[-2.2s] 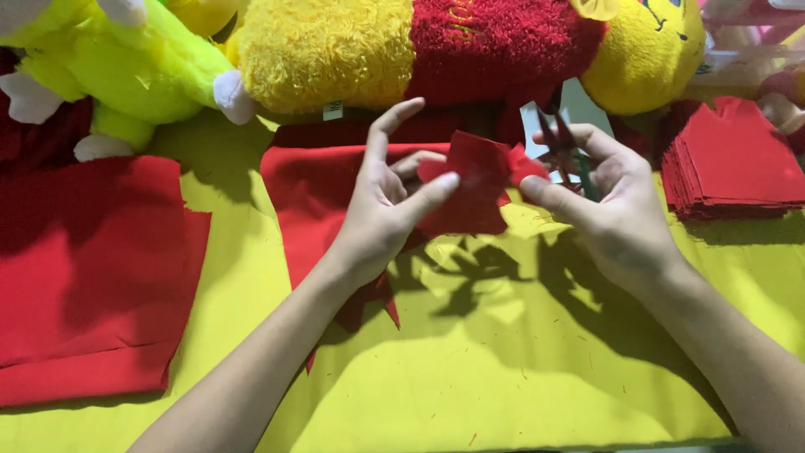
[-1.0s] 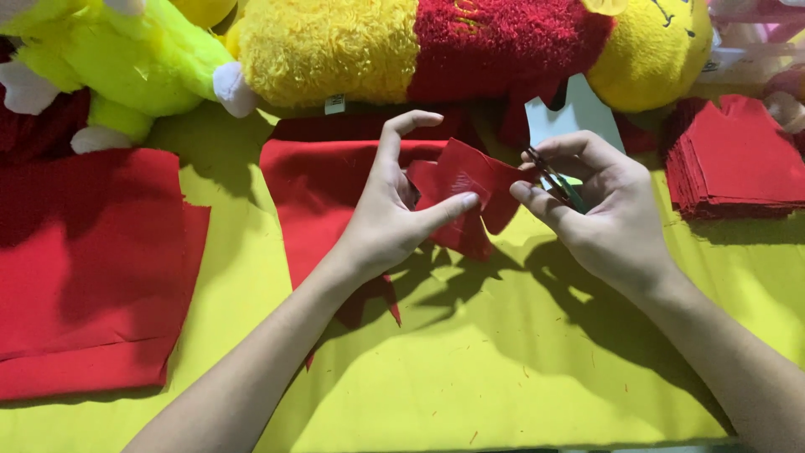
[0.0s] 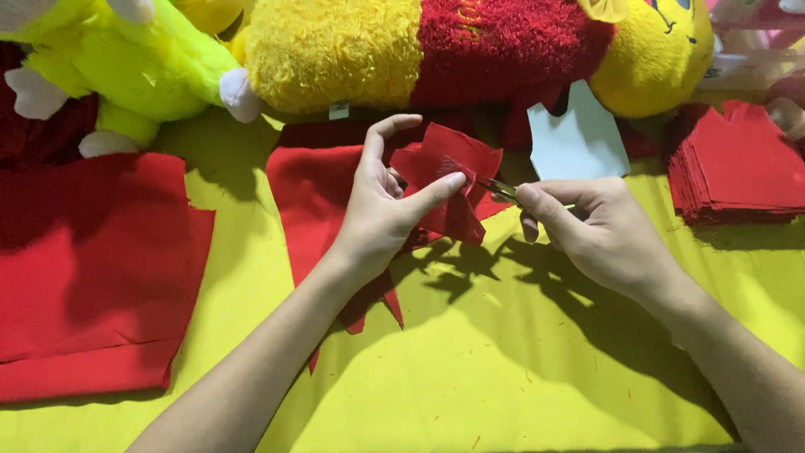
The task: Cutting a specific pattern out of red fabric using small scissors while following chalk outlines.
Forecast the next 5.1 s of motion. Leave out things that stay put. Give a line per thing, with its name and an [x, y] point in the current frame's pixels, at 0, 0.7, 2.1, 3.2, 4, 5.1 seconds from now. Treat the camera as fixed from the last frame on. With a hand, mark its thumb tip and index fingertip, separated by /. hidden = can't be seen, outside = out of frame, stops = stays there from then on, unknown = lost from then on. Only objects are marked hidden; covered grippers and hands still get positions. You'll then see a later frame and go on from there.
small red fabric piece with chalk marks: [449, 176] [464, 183] [460, 183] [461, 188] stops
left hand: [462, 178]/[423, 124] [472, 191]/[437, 130] [472, 193]/[438, 132] [479, 201]/[445, 138] [480, 204]/[446, 138] [478, 201]/[445, 132]
right hand: [521, 192]/[533, 243] [517, 197]/[546, 244] [512, 201]/[544, 242] [506, 204]/[489, 201] [503, 205]/[485, 196] [520, 198]/[499, 178]

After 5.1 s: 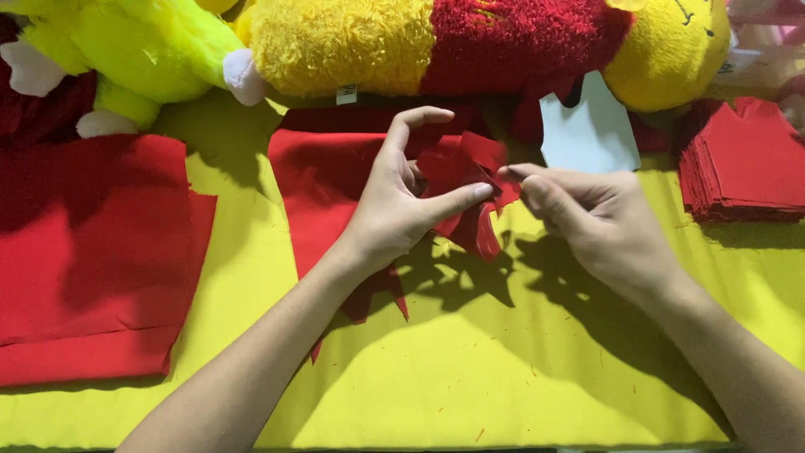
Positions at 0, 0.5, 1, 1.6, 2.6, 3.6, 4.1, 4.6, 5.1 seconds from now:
small red fabric piece with chalk marks: [467, 180] [476, 204] [482, 159] [477, 165] [459, 152] stops
small green-handled thread snips: [521, 180] [549, 193] [573, 161] [542, 185] [533, 185] [513, 181] stops
left hand: [489, 193]/[456, 121] [502, 235]/[489, 118] [458, 157]/[414, 88] [479, 177]/[422, 100] [471, 163]/[399, 96] [471, 165]/[408, 105] [471, 165]/[416, 110] stops
right hand: [531, 191]/[508, 171] [503, 195]/[504, 200] [527, 178]/[529, 177] [509, 192]/[512, 187] [525, 194]/[509, 195] [530, 180]/[483, 198] [523, 184]/[556, 234] [517, 191]/[521, 220] [523, 188]/[492, 192]

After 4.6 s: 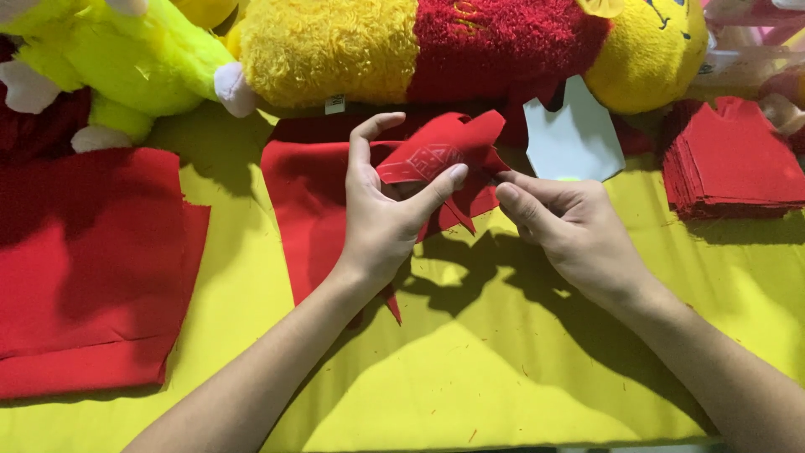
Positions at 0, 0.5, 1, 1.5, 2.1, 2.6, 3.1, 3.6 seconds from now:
left hand: [459, 169]/[403, 119] [457, 168]/[398, 122] [461, 172]/[425, 141] stops
right hand: [501, 193]/[507, 222] [507, 190]/[478, 195] [505, 187]/[525, 231] [503, 187]/[529, 232] [503, 188]/[531, 232] [505, 187]/[530, 233] [505, 188]/[528, 234] [505, 189]/[522, 229]

